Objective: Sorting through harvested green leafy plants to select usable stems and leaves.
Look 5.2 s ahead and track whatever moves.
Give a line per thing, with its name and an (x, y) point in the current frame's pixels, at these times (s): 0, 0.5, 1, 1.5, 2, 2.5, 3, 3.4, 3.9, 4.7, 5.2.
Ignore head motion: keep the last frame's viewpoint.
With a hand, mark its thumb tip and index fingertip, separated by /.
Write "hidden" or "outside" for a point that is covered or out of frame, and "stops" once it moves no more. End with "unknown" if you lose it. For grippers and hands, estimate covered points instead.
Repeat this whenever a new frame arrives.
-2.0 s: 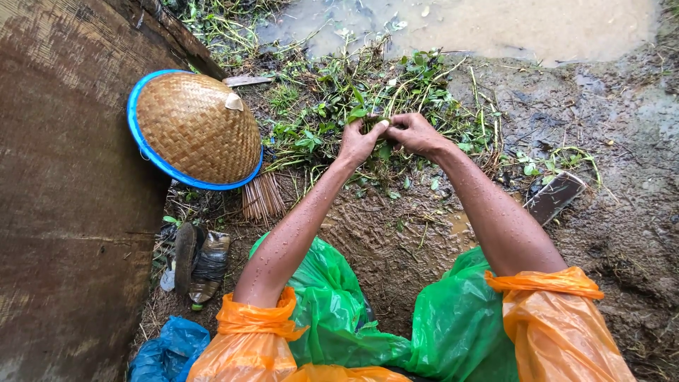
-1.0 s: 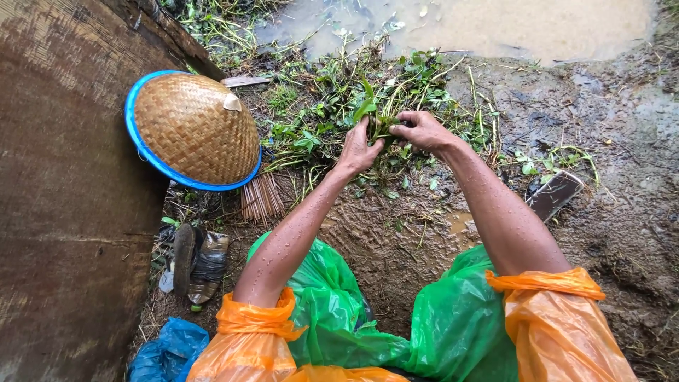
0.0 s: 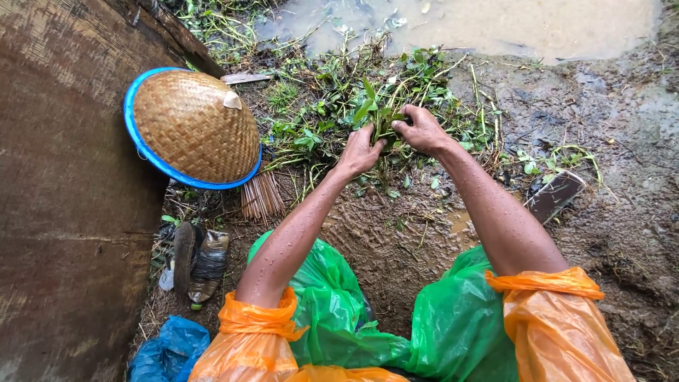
bunch of green leafy stems: (379, 117) (386, 116) (388, 117) (385, 116) (398, 122) (397, 121) (387, 117) (383, 114) (389, 119) (392, 119) (402, 114)
right hand: (393, 125)/(395, 125) (392, 130)/(393, 127) (394, 132)/(392, 120) (394, 129)/(392, 133) (404, 137)/(399, 143) (409, 137)/(404, 138) (406, 130)/(397, 131) (414, 109)/(409, 107) (397, 114)/(398, 114) (395, 128)/(397, 122) (395, 117)/(401, 118)

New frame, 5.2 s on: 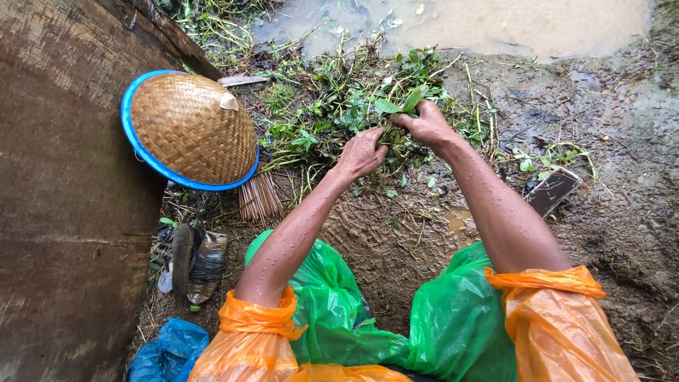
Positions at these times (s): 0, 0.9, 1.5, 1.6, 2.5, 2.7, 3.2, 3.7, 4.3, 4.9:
bunch of green leafy stems: (398, 112) (418, 98) (481, 90) (450, 93) (387, 114) (388, 112) (390, 118) (384, 120) (385, 121) (388, 124)
left hand: (383, 147)/(386, 132) (394, 136)/(392, 133) (382, 135)/(388, 131) (387, 133)/(388, 131) (378, 124)/(373, 116) (379, 125)/(372, 121) (387, 131)/(382, 126) (386, 132)/(382, 128) (389, 128)/(385, 122) (390, 137)/(383, 128)
right hand: (391, 116)/(397, 116) (412, 98)/(416, 101) (465, 84)/(479, 88) (437, 94)/(437, 100) (390, 124)/(386, 124) (391, 115)/(393, 114) (395, 127)/(394, 123) (393, 135)/(386, 129) (390, 132)/(388, 128) (394, 131)/(392, 126)

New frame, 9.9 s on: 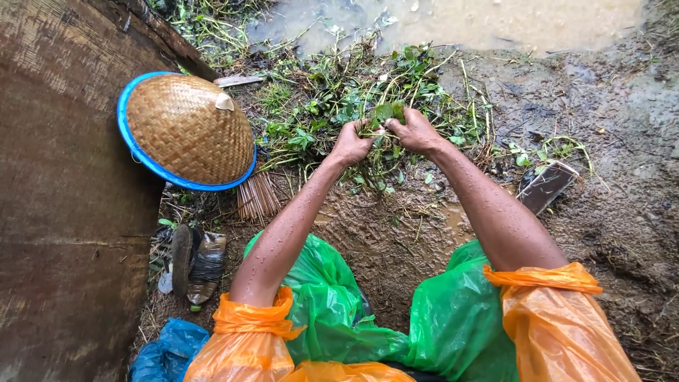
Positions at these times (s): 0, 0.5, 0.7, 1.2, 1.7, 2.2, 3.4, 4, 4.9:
bunch of green leafy stems: (381, 121) (379, 122) (381, 123) (381, 126) (382, 126) (389, 140) (399, 105) (420, 117) (471, 110)
left hand: (382, 137)/(382, 129) (382, 139)/(379, 132) (381, 141)/(379, 135) (378, 147)/(379, 143) (383, 148)/(383, 143) (383, 145)/(386, 136) (403, 99)/(382, 98) (428, 115)/(401, 114) (510, 130)/(504, 116)
right hand: (388, 120)/(386, 124) (381, 130)/(384, 125) (382, 128)/(386, 130) (383, 132)/(387, 137) (384, 132)/(388, 136) (420, 154)/(426, 151) (448, 122)/(442, 125) (479, 140)/(474, 118) (552, 83)/(491, 70)

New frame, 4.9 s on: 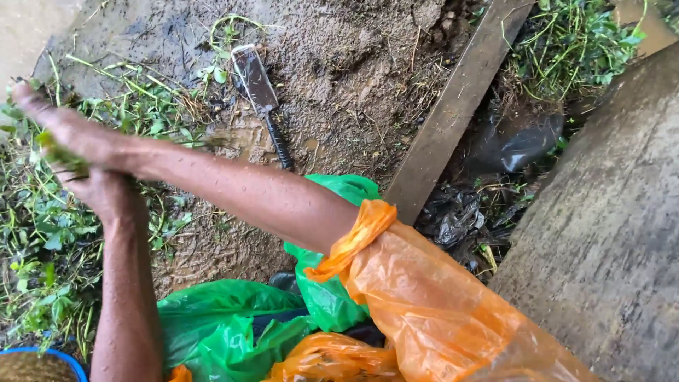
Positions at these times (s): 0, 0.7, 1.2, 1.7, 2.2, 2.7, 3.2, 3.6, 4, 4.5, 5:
bunch of green leafy stems: (64, 157) (86, 181) (78, 199) (70, 215) (63, 213) (60, 232) (48, 243) (46, 266) (34, 246) stops
long wooden plank: (458, 104) (458, 104) (458, 104) (458, 104) (458, 104) (444, 114) (449, 110) (466, 111) (474, 119) stops
left hand: (118, 128)/(104, 116) (98, 163)/(71, 172) (89, 181)/(62, 201) (80, 201)/(65, 213) (73, 199)/(54, 211) (72, 218)/(54, 236) (57, 235)/(47, 240) (50, 257)/(46, 260) (38, 247)/(36, 264) (45, 242)/(55, 243) (40, 245)/(44, 241)
right hand: (23, 95)/(14, 106) (402, 172)/(434, 169) (403, 172)/(455, 172) (405, 171)/(453, 169) (398, 159)/(406, 148) (396, 165)/(404, 157) (395, 168)/(406, 161) (405, 182)/(417, 176) (421, 181)/(453, 166) (425, 191)/(469, 198) (408, 210)/(438, 182)

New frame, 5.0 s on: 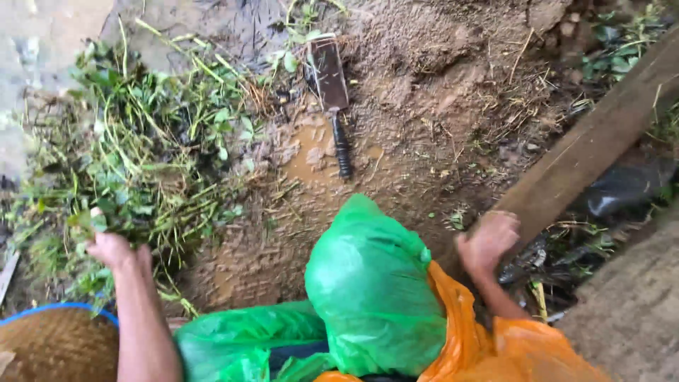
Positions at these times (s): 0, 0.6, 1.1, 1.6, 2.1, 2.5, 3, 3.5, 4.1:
bunch of green leafy stems: (91, 223) (83, 235) (85, 236) (72, 237) (86, 223) (81, 214) (78, 215) (77, 210) (96, 192)
long wooden plank: (578, 157) (539, 168) (542, 155) (541, 148) (534, 169) (553, 179) (561, 159) (528, 180) (528, 180)
left hand: (94, 227)/(98, 221) (91, 237)/(89, 244) (85, 235)/(87, 243) (66, 237)/(79, 246) (94, 220)/(98, 226) (87, 213)/(90, 222) (74, 235)/(100, 237) (71, 205)/(89, 215) (88, 179)/(88, 183)
right hand: (460, 236)/(502, 214) (432, 270)/(429, 264) (443, 262)/(454, 249) (488, 180)/(548, 201) (494, 197)/(548, 205) (489, 217)/(544, 230) (484, 218)/(544, 214) (432, 207)/(440, 201) (337, 152)/(338, 154)

